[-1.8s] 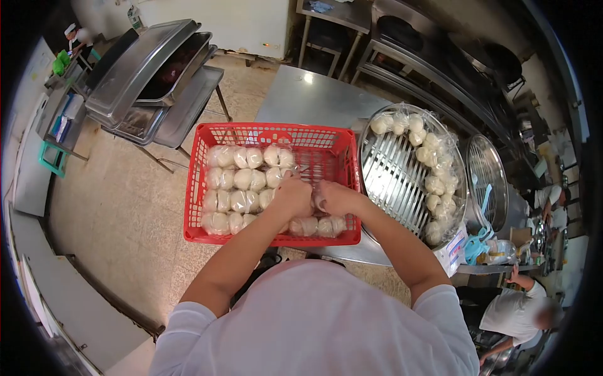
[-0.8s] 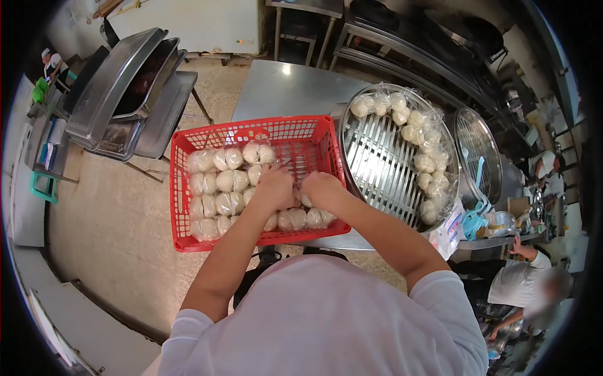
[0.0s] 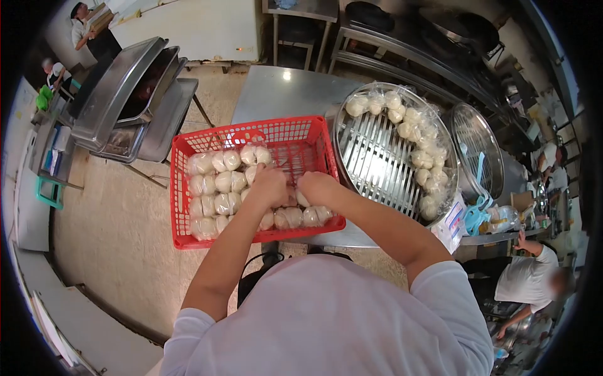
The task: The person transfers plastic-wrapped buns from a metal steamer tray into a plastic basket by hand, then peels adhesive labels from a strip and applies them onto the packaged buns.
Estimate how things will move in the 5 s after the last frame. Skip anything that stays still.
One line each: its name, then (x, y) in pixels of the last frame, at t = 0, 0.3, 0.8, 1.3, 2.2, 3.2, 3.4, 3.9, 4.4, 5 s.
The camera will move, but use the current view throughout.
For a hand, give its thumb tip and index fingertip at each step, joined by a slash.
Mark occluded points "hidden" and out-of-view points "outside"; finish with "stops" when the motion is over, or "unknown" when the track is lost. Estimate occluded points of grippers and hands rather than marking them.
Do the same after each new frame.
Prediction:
plastic-wrapped bun pack: (357, 104) (357, 104) (357, 103) (360, 116) (294, 190) (283, 173) (282, 173) (289, 170) stops
plastic-wrapped bun pack: (376, 102) (376, 102) (376, 102) (376, 102) (376, 102) (376, 102) (376, 102) (376, 102) (375, 101) (327, 194)
left hand: (289, 201)/(284, 187) (303, 218)/(293, 206) (335, 228)/(345, 211) (333, 203)/(331, 175) (300, 199)/(300, 197) (198, 178)/(170, 167) (218, 176)/(195, 153) (267, 185)/(261, 167) (305, 170)/(297, 150) (336, 195)/(332, 178)
right hand: (310, 195)/(308, 191) (312, 198)/(314, 195) (368, 109)/(374, 92) (376, 90)/(374, 91) (289, 198)/(280, 176) (274, 163)/(287, 156) (275, 158)/(291, 154) (305, 144)/(309, 132) (380, 99)/(381, 101) (342, 175)/(350, 140)

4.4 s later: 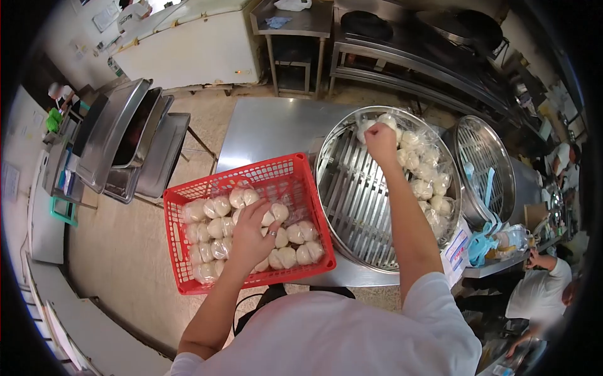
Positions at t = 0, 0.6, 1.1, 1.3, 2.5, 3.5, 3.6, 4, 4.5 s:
plastic-wrapped bun pack: (366, 131) (301, 247) (281, 247) (296, 192) (292, 211) stops
left hand: (278, 225)/(270, 205) (303, 255)/(304, 234) (276, 231)/(294, 231) (274, 199)/(284, 197) (271, 226)/(268, 209) (296, 217)/(289, 205) (297, 215)/(291, 206) (296, 212)/(290, 197) (285, 207)/(277, 189)
right hand: (368, 132)/(369, 133) (306, 239)/(319, 197) (258, 263)/(257, 230) (277, 210)/(291, 183) (298, 210)/(294, 204) (312, 203)/(310, 190) (312, 228)/(313, 211) (331, 225)/(336, 209) (424, 187)/(426, 184)

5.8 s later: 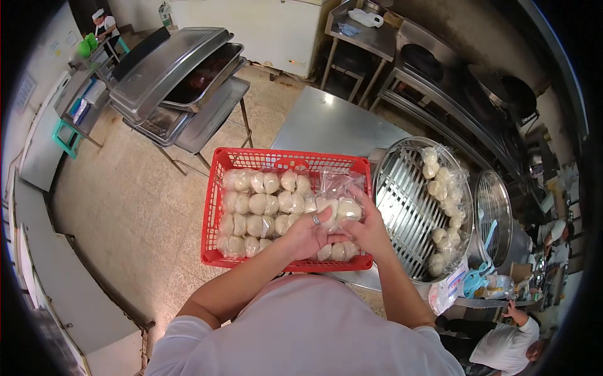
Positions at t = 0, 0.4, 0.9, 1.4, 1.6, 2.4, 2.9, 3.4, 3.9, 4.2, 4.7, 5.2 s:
plastic-wrapped bun pack: (338, 210) (336, 220) (334, 226) (323, 185) (316, 186) (324, 183) stops
plastic-wrapped bun pack: (440, 237) (440, 237) (440, 237) (440, 237) (440, 237) (440, 237) (441, 238) (390, 228) (343, 234) (339, 228) (350, 181) (345, 186)
left hand: (328, 206)/(346, 208) (345, 236)/(345, 213) (328, 210)/(341, 216) (231, 179)/(210, 162) (229, 188)/(211, 175) (272, 183)/(255, 157) (365, 219)/(368, 192) (398, 250)/(404, 214) (351, 249)/(354, 229) (339, 225)/(351, 227) (336, 178)/(339, 198) (304, 204)/(301, 199)
right hand: (338, 224)/(349, 189) (337, 211)/(333, 201) (328, 240)/(335, 208) (323, 172)/(336, 177) (312, 175)/(321, 182) (332, 183)/(340, 176) (447, 246)/(450, 245) (417, 222)/(415, 209) (347, 229)/(342, 221) (337, 250)/(344, 215) (344, 190)/(355, 177) (348, 188)/(351, 177)

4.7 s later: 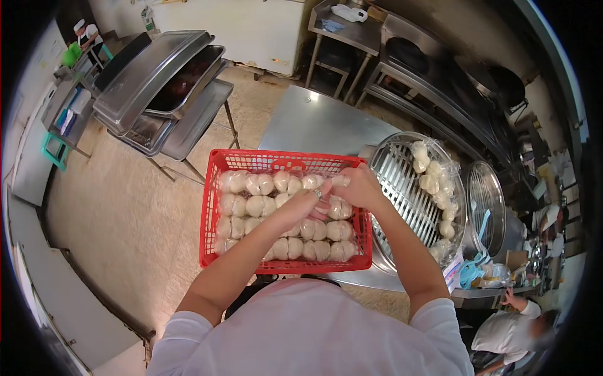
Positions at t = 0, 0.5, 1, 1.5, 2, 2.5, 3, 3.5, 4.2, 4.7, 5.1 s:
blue-backed label strip: (483, 226) (483, 226) (483, 226) (483, 226) (483, 226) (484, 231) (475, 217) (419, 212) (376, 212) (374, 218) (366, 221)
left hand: (326, 180)/(330, 199) (295, 208)/(291, 203) (309, 220)/(309, 213) (370, 237)/(371, 232) (402, 249)/(399, 244) (408, 250)/(405, 245) (424, 249)/(424, 244) (391, 240)/(393, 233) (358, 225)/(361, 225) (374, 222)/(378, 226) (368, 225)/(371, 229)
right hand: (334, 191)/(345, 177) (338, 188)/(341, 177) (337, 197)/(341, 184) (443, 251)/(441, 252) (486, 239)/(488, 239) (476, 239)/(476, 242) (481, 232)/(479, 230) (429, 235)/(424, 227) (362, 249)/(356, 237) (383, 237)/(388, 223) (378, 241)/(379, 232)

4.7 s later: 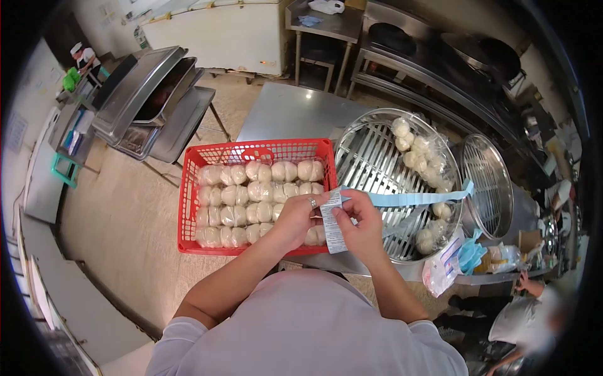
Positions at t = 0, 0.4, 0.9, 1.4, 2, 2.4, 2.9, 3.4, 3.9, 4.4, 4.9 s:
blue-backed label strip: (339, 196) (332, 200) (318, 209) (319, 209) (304, 182) (320, 199) (318, 200) (320, 203) (325, 206) (325, 206) (331, 215)
white printed label: hidden (326, 215) (315, 172) (313, 169) stops
white printed label: hidden hidden hidden hidden hidden hidden hidden hidden hidden (313, 239) (314, 218)
left hand: (324, 195)/(333, 200) (322, 200)/(329, 205) (306, 211)/(310, 221) (303, 212)/(307, 224) (281, 187)/(291, 191) (301, 208)/(310, 215) (303, 214)/(312, 220) (307, 212)/(311, 223) (306, 215)/(309, 228) (315, 218)/(314, 232) (321, 238)/(316, 244)
right hand: (336, 211)/(340, 195) (333, 216)/(331, 206) (318, 171)/(320, 170) (306, 163)/(309, 158) (300, 218)/(308, 208) (313, 227)/(323, 215) (312, 234)/(313, 219) (309, 232)/(311, 221) (311, 234)/(312, 228) (316, 237)/(317, 231) (330, 218)/(331, 211)

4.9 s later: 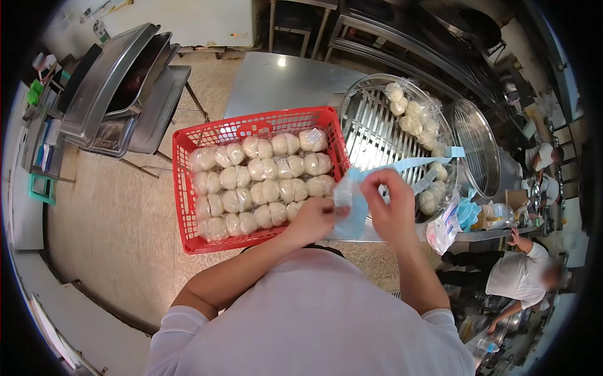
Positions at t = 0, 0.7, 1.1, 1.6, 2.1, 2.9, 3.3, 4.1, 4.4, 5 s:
blue-backed label strip: (351, 186) (349, 200) (349, 187) (351, 190) (344, 193) (363, 212) (359, 221) (358, 181) (355, 182) (368, 231)
white printed label: (344, 193) (316, 163) stops
white printed label: hidden hidden hidden (339, 205) (333, 209) (327, 186) (322, 188) (326, 185) (326, 185) hidden
white printed label: hidden hidden hidden hidden hidden hidden hidden (350, 200) (349, 203) (324, 206)
left hand: (347, 212)/(340, 219) (343, 222)/(339, 220) (345, 213)/(346, 206) (336, 191)/(340, 197) (334, 195)/(337, 200) (359, 236)/(350, 236) (354, 234)/(347, 236) (347, 196)/(350, 201) (348, 199)/(349, 206) (361, 249)/(359, 249)
right hand: (365, 192)/(367, 184) (323, 143)/(328, 133) (344, 205)/(346, 191) (346, 210)/(349, 202) (342, 212)/(344, 205) (329, 184)/(330, 180) (324, 171)/(324, 165) (356, 210)/(361, 200) (357, 213)/(360, 209) (329, 200)/(325, 190)

